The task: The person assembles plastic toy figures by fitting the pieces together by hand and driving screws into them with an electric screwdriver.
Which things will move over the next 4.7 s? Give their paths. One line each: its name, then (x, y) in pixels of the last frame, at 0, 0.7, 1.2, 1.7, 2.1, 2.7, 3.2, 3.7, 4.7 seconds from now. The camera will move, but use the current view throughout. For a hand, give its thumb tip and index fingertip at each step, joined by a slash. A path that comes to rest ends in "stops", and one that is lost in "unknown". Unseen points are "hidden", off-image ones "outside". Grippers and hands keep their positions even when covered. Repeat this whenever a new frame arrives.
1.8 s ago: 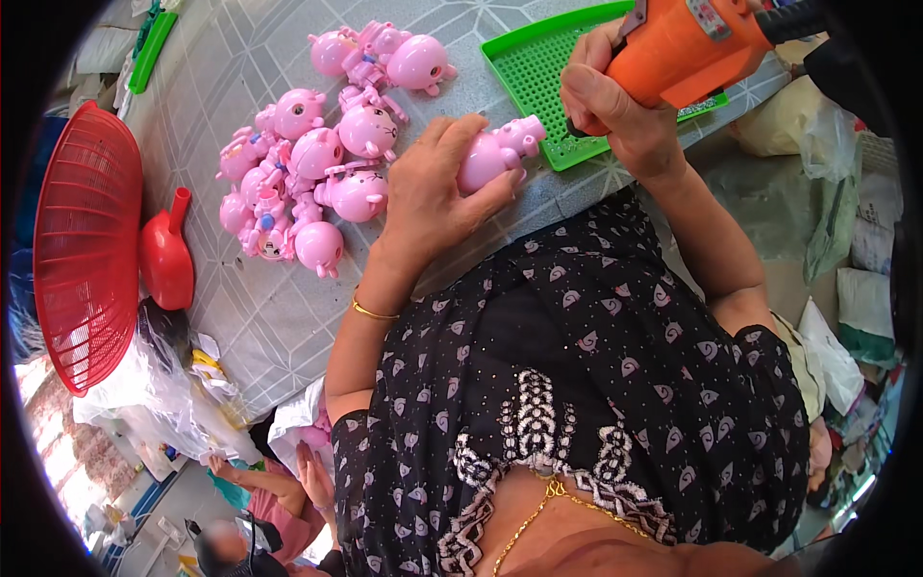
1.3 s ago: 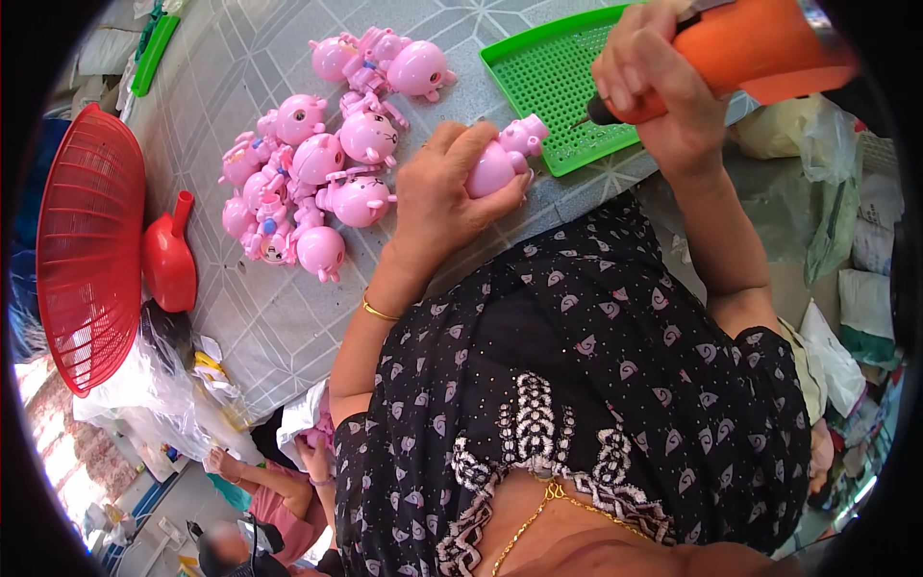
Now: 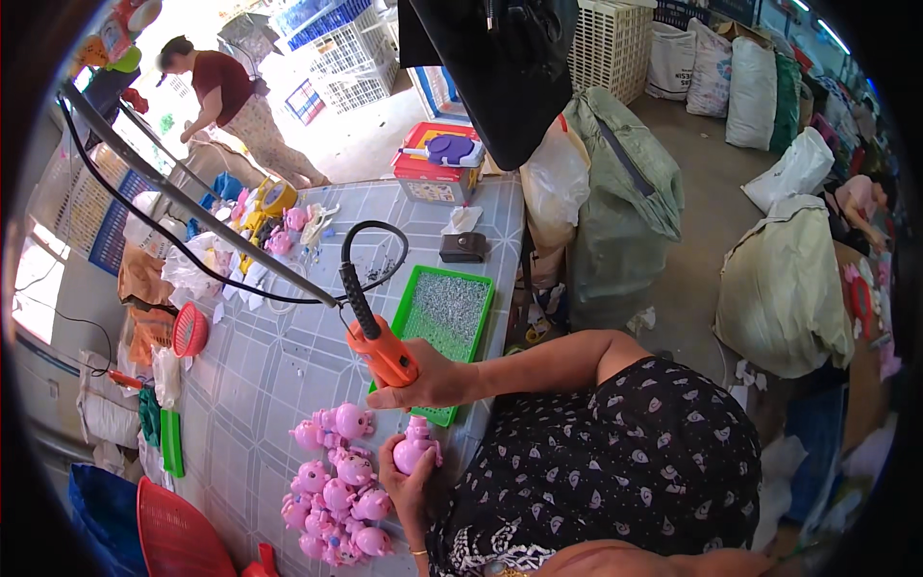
orange electric screwdriver: (384, 355) (394, 359) (397, 365) (395, 365) (395, 363) (393, 363) (388, 366) (350, 413) (353, 427)
right hand: (372, 406)/(380, 386) (376, 400)/(385, 378) (379, 400)/(389, 377) (376, 400)/(389, 377) (378, 399)/(386, 375) (376, 399)/(386, 373) (376, 376)/(392, 369) (356, 388)/(374, 384) (361, 399)/(377, 392)

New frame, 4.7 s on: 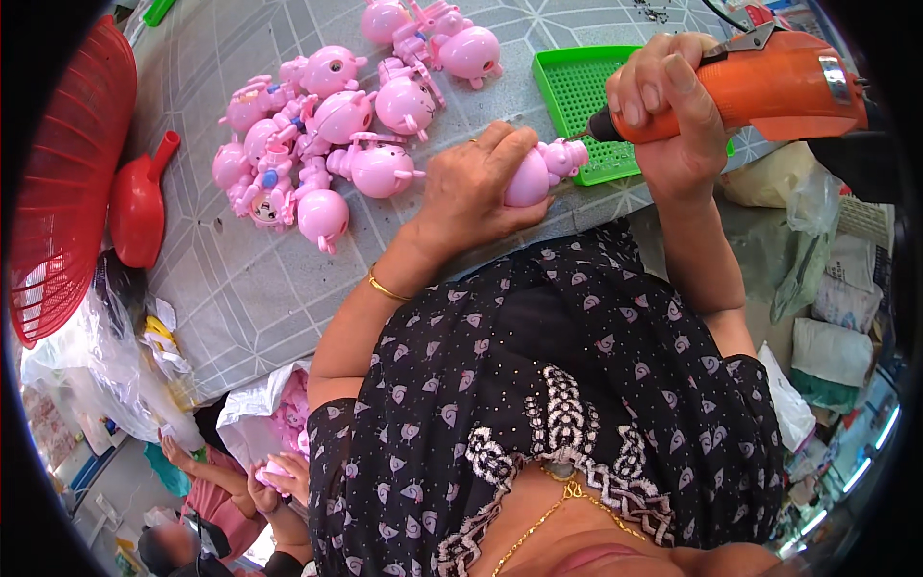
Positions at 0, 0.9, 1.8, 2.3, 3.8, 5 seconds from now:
pink plastic toy figure: (541, 170) (550, 171) (533, 155) (519, 137) (511, 130) (514, 137)
left hand: (544, 195)/(536, 142) (546, 192)/(543, 142) (551, 187)/(528, 144) (539, 165)/(516, 123) (531, 157)/(513, 125) (535, 157)/(513, 126)
right hand: (675, 64)/(682, 86) (627, 69)/(659, 109) (681, 78)/(731, 54) (666, 200)/(683, 181) (883, 276)/(882, 271) unknown

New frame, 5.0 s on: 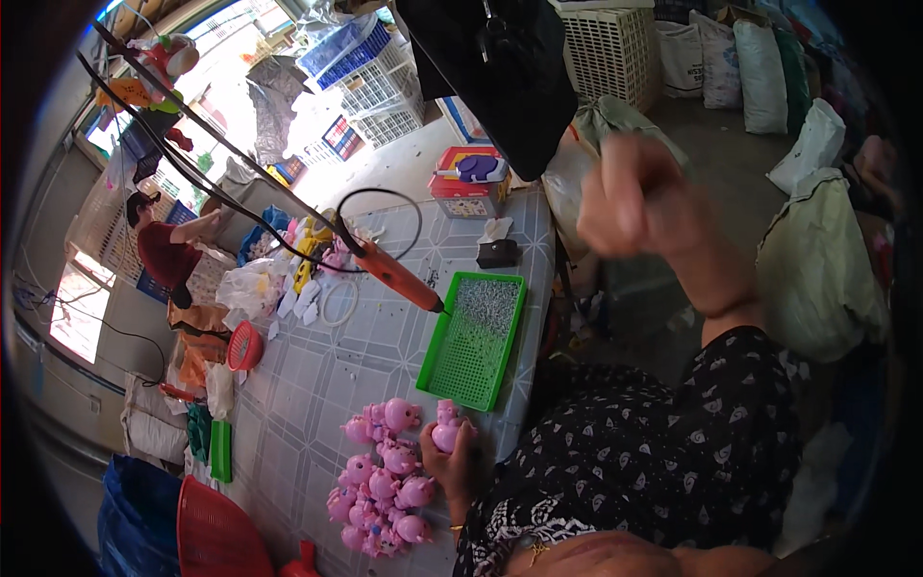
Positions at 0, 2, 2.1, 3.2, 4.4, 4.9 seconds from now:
right hand: (653, 209)/(635, 220) (598, 558)/outside (595, 551)/outside (712, 501)/outside (743, 503)/outside (783, 499)/outside

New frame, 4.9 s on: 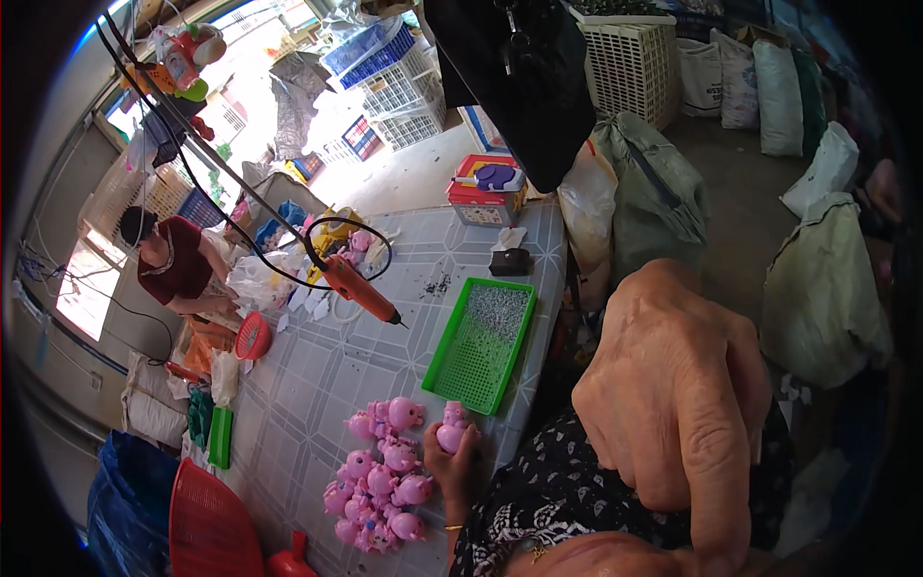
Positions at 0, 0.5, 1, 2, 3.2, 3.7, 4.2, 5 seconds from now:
orange electric screwdriver: (361, 290) (361, 290) (361, 290) (361, 290) (361, 290) (361, 290) (361, 290) (400, 310)
right hand: (775, 487)/outside (776, 449)/(722, 550) (748, 452)/(676, 544) (742, 461)/(729, 408) (687, 468)/(668, 518) (780, 457)/(727, 569) (525, 296)/(487, 299) (402, 313)/(399, 295)

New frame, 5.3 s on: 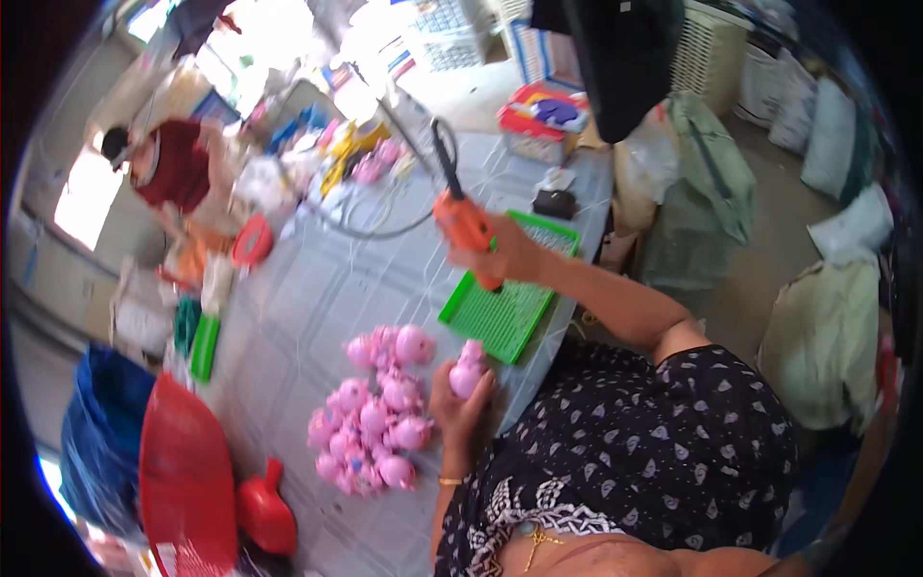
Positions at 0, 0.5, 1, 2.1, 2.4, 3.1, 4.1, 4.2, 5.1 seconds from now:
orange electric screwdriver: (469, 238) (485, 237) (496, 239) (491, 240) (490, 246) (495, 247) (511, 244) (517, 247) (541, 269)
right hand: (450, 263)/(440, 216) (460, 272)/(458, 248) (468, 278)/(471, 270) (471, 276)/(477, 266) (470, 284)/(479, 272) (474, 282)/(483, 271) (489, 280)/(495, 271) (493, 282)/(499, 274) (514, 305)/(522, 293)

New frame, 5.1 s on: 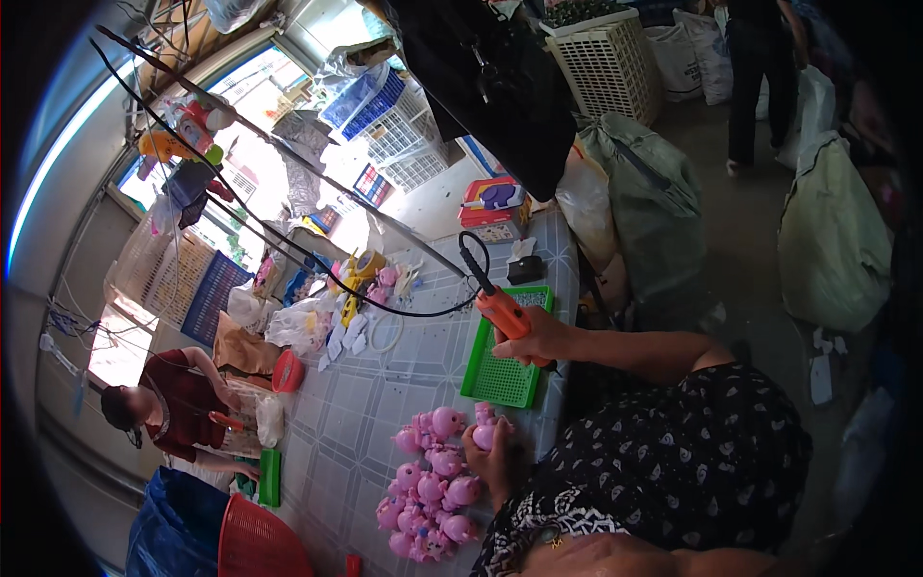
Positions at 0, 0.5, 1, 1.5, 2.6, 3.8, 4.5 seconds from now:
orange electric screwdriver: (509, 320) (520, 330) (504, 329) (497, 340) (476, 337) (468, 315) (482, 317)
left hand: (500, 423)/(482, 424) (498, 423)/(481, 425) (501, 422)/(484, 425) (502, 421)/(481, 425) (500, 424)/(481, 426) (515, 430)/(485, 426) (520, 431)/(488, 428)
right hand: (496, 353)/(502, 343) (505, 362)/(512, 354) (491, 363)/(495, 352) (485, 374)/(485, 357) (463, 367)/(468, 356) (449, 340)/(454, 327) (468, 336)/(477, 336)

